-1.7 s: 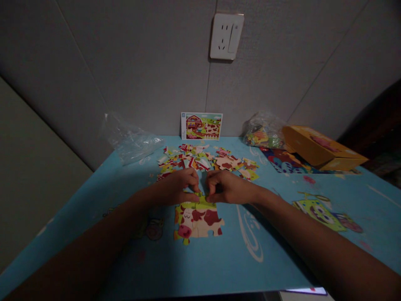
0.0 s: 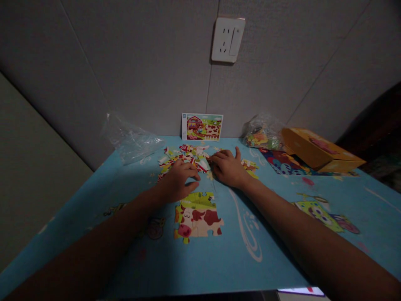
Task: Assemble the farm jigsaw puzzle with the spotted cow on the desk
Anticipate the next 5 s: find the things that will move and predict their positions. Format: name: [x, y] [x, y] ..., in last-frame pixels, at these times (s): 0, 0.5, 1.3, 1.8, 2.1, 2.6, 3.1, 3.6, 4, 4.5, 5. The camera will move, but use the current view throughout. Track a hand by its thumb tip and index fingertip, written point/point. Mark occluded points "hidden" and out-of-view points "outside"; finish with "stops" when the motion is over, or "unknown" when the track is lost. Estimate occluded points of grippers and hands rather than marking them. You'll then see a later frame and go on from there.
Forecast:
assembled cow puzzle section: [195, 220] [195, 220] [195, 220] [195, 220] [195, 220] [195, 220] [195, 220] [195, 220] [195, 220] [197, 217] [196, 209]
green puzzle piece with cow leg: hidden hidden [200, 160] [202, 169] [202, 168] [201, 168] [201, 166] [200, 168] [202, 196] [213, 246] [213, 243]
left hand: [198, 183]/[199, 182] [197, 182]/[199, 180] [195, 165]/[196, 159] [198, 175]/[198, 164] [199, 175]/[198, 164] [198, 172]/[199, 159] [199, 173]/[194, 162] [199, 174]/[193, 164] [199, 185]/[195, 185] [195, 235]/[213, 219] [194, 222]/[213, 208]
right hand: [214, 165]/[208, 162] [213, 163]/[211, 160] [206, 172]/[202, 159] [206, 174]/[201, 158] [206, 175]/[201, 158] [208, 169]/[205, 161] unknown

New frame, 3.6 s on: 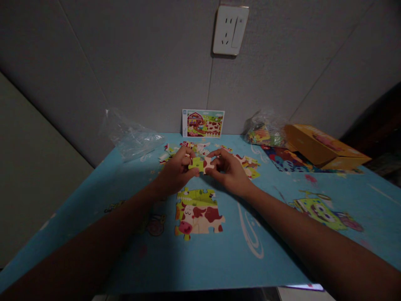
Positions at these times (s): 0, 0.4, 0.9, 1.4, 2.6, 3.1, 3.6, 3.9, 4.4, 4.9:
assembled cow puzzle section: [197, 217] [197, 217] [198, 214] [197, 206] stops
green puzzle piece with cow leg: [201, 165] [202, 193] [214, 243] [214, 240] [191, 233] [189, 235] [189, 236] [189, 236] [188, 236] [185, 234]
left hand: [200, 171]/[194, 161] [200, 182]/[196, 182] [196, 232]/[214, 216] [195, 219]/[214, 205] [191, 221]/[206, 206] [193, 236]/[207, 206] [193, 243]/[212, 203] [192, 241]/[212, 203] [194, 235]/[211, 205] [200, 187]/[208, 186]
right hand: [206, 171]/[207, 160] [206, 196]/[213, 193] [220, 246]/[231, 243] [222, 243]/[235, 238] [197, 240]/[204, 238] [197, 241]/[206, 234] [197, 244]/[214, 240] [197, 244]/[216, 241] [196, 245]/[214, 241] [195, 200]/[208, 208]

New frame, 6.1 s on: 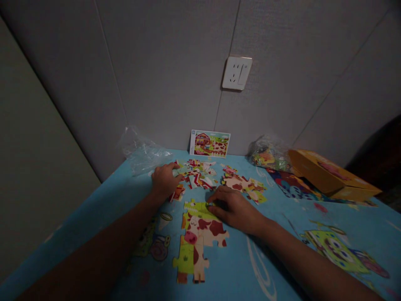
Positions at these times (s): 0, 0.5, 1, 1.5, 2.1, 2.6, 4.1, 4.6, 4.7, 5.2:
red barn window puzzle piece: hidden hidden hidden [174, 194] [180, 185] [203, 184] hidden hidden hidden hidden
red and white striped puzzle piece: hidden hidden hidden [197, 180] [197, 180] hidden [197, 186] [197, 185] [191, 182] [181, 172]
pale puzzle piece with red roof edge: hidden hidden hidden hidden hidden hidden [206, 185] [203, 182] [204, 185] [199, 213]
left hand: [179, 175]/[177, 168] [205, 192]/[209, 175] [204, 189]/[206, 182] [177, 169]/[171, 164] [186, 176]/[182, 172] [206, 189]/[208, 186] [198, 194]/[201, 182] [198, 192]/[200, 172] [195, 185]/[198, 168] [186, 169]/[186, 167]
right hand: [210, 208]/[208, 206] [214, 189]/[213, 176] [215, 190]/[215, 187] [216, 190]/[214, 187] [212, 194]/[209, 190] [215, 187]/[220, 182] [211, 200]/[206, 191] [212, 200]/[205, 190] [213, 198]/[207, 189] [204, 210]/[200, 197]

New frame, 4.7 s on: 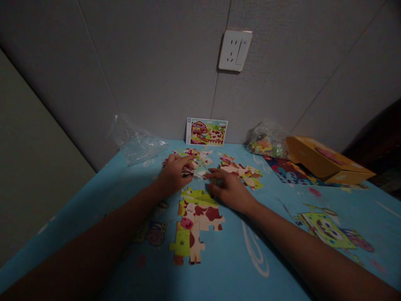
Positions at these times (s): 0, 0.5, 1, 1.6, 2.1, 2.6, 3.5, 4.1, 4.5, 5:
red and white striped puzzle piece: [187, 171] [177, 160] hidden hidden hidden hidden hidden hidden hidden hidden
pale puzzle piece with red roof edge: [201, 173] [196, 200] [196, 200] [198, 195] [202, 179] [201, 175] stops
spotted cow belly puzzle piece: hidden [229, 169] [229, 169] [229, 169] hidden hidden [203, 181] [205, 178] [205, 179] [205, 183]
left hand: [191, 174]/[195, 157] [182, 158]/[183, 156] [182, 156]/[184, 149] [199, 178]/[202, 175] [197, 175]/[202, 164] [180, 165]/[183, 164] [199, 172]/[204, 169] [200, 176]/[203, 169] [202, 178]/[205, 171] [201, 174]/[203, 172]
right hand: [210, 186]/[204, 178] [200, 197]/[197, 184] [198, 213]/[194, 194] [201, 205]/[199, 187] [212, 181]/[210, 168] unknown

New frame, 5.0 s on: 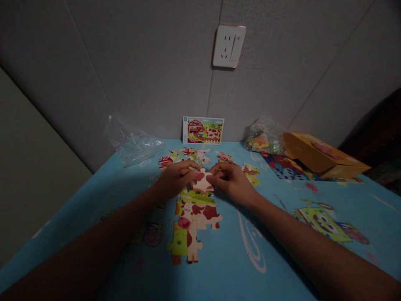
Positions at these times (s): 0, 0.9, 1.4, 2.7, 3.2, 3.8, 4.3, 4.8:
spotted cow belly puzzle piece: [202, 181] [211, 236] [212, 244] [213, 245] [212, 245] [211, 242] stops
green and orange puzzle piece: hidden hidden hidden hidden hidden hidden [224, 167] [206, 175]
left hand: [197, 173]/[200, 171] [201, 193]/[204, 196] [201, 212]/[213, 206] [198, 234]/[219, 200] [201, 212]/[218, 199] [189, 177]/[200, 179] [192, 176]/[199, 174] [200, 180]/[200, 180]
right hand: [204, 179]/[210, 178] [211, 230]/[225, 236] [214, 244]/[230, 243] [215, 244]/[224, 240] [204, 244]/[216, 239] [224, 169]/[227, 165] [222, 164]/[221, 156] [210, 171]/[210, 167]

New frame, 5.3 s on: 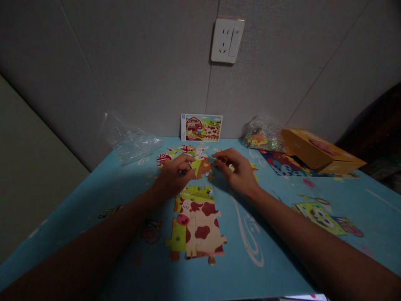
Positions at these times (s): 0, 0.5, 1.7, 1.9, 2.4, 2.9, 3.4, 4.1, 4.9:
green and orange puzzle piece: [200, 168] [174, 154] hidden hidden hidden hidden hidden hidden hidden
multicolored farm puzzle piece: hidden hidden [222, 160] [221, 160] [201, 174] [200, 169] hidden hidden hidden
lime and pink puzzle piece: hidden hidden hidden hidden hidden hidden [223, 162] [203, 167] [172, 154]
left hand: [192, 170]/[194, 169] [185, 158]/[177, 149] [182, 156]/[174, 153] [182, 154]/[171, 149] [201, 176]/[196, 174] [196, 164]/[192, 164] [181, 149]/[172, 145] [201, 172]/[201, 175] [180, 156]/[165, 146]
right hand: [218, 164]/[213, 157] [226, 163]/[222, 155] [222, 163]/[227, 158] [222, 164]/[227, 163] [205, 181]/[202, 170] [216, 160]/[211, 157] [224, 165]/[226, 162] [206, 177]/[206, 161] [219, 165]/[228, 167]

